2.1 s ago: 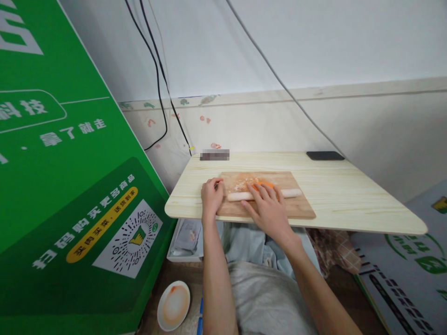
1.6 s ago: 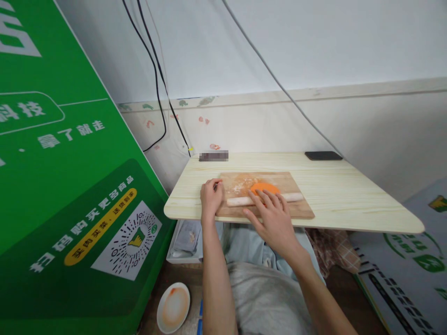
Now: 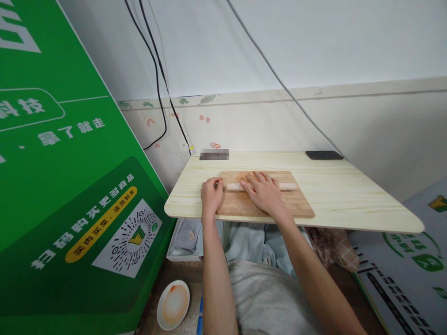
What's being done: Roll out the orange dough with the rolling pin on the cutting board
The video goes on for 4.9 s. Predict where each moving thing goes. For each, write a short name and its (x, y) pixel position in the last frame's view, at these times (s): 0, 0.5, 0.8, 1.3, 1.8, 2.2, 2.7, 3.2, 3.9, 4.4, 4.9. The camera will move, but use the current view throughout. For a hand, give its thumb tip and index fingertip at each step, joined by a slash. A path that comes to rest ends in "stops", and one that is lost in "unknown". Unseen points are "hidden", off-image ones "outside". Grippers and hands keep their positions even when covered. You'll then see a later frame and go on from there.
right hand: (242, 181)/(245, 178) (244, 190)/(247, 179) (244, 194)/(248, 181) (243, 190)/(247, 179) (242, 189)/(247, 179) (244, 199)/(248, 183) (246, 201)/(248, 184) (245, 197)/(248, 182) (244, 190)/(247, 180) (244, 192)/(248, 179) (245, 200)/(249, 183)

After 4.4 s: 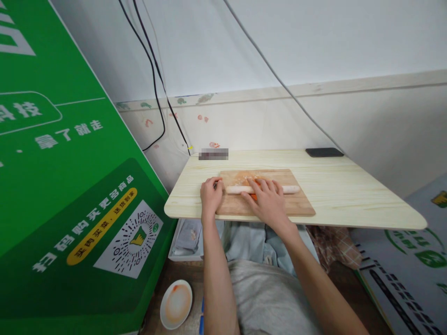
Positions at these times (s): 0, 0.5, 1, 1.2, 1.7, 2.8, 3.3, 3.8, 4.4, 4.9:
right hand: (244, 191)/(248, 178) (245, 199)/(248, 182) (245, 202)/(249, 184) (244, 194)/(248, 180) (244, 194)/(248, 179) (248, 209)/(251, 189) (242, 185)/(247, 178) (246, 205)/(250, 186) stops

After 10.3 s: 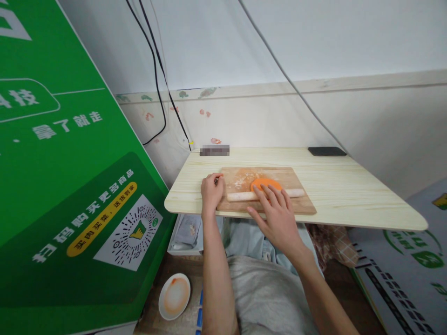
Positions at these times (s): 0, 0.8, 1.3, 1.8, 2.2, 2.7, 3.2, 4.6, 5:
right hand: (249, 205)/(253, 186) (247, 200)/(252, 182) (247, 200)/(252, 183) (247, 199)/(252, 182) (246, 197)/(251, 180) (247, 197)/(251, 181) (245, 194)/(250, 177) (249, 198)/(250, 181) (246, 193)/(248, 178)

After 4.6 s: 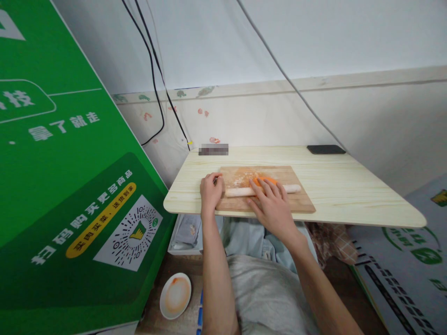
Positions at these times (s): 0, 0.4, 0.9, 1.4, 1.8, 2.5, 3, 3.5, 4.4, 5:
wooden rolling pin: (263, 191) (263, 188) (261, 187) (261, 185) (264, 192) (263, 190) (264, 191) (259, 181) (260, 183) (260, 185)
right hand: (249, 197)/(250, 180) (246, 192)/(248, 178) (245, 190)/(247, 176) (243, 188)/(247, 175) (246, 203)/(250, 183) (245, 197)/(249, 179) (245, 197)/(249, 181) (243, 173)/(245, 175) (243, 184)/(247, 174) (245, 187)/(247, 175)

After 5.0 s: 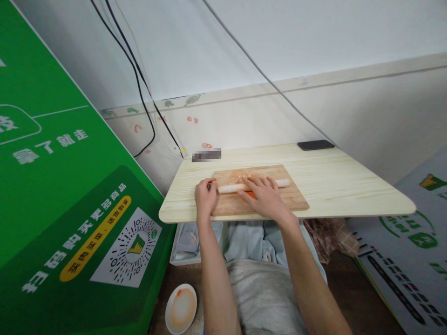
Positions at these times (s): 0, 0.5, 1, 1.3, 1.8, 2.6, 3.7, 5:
right hand: (239, 189)/(241, 178) (248, 187)/(240, 180) (249, 187)/(240, 183) (249, 184)/(238, 179) (249, 185)/(238, 182) (247, 184)/(236, 181) (244, 184)/(235, 183) (241, 186)/(233, 183)

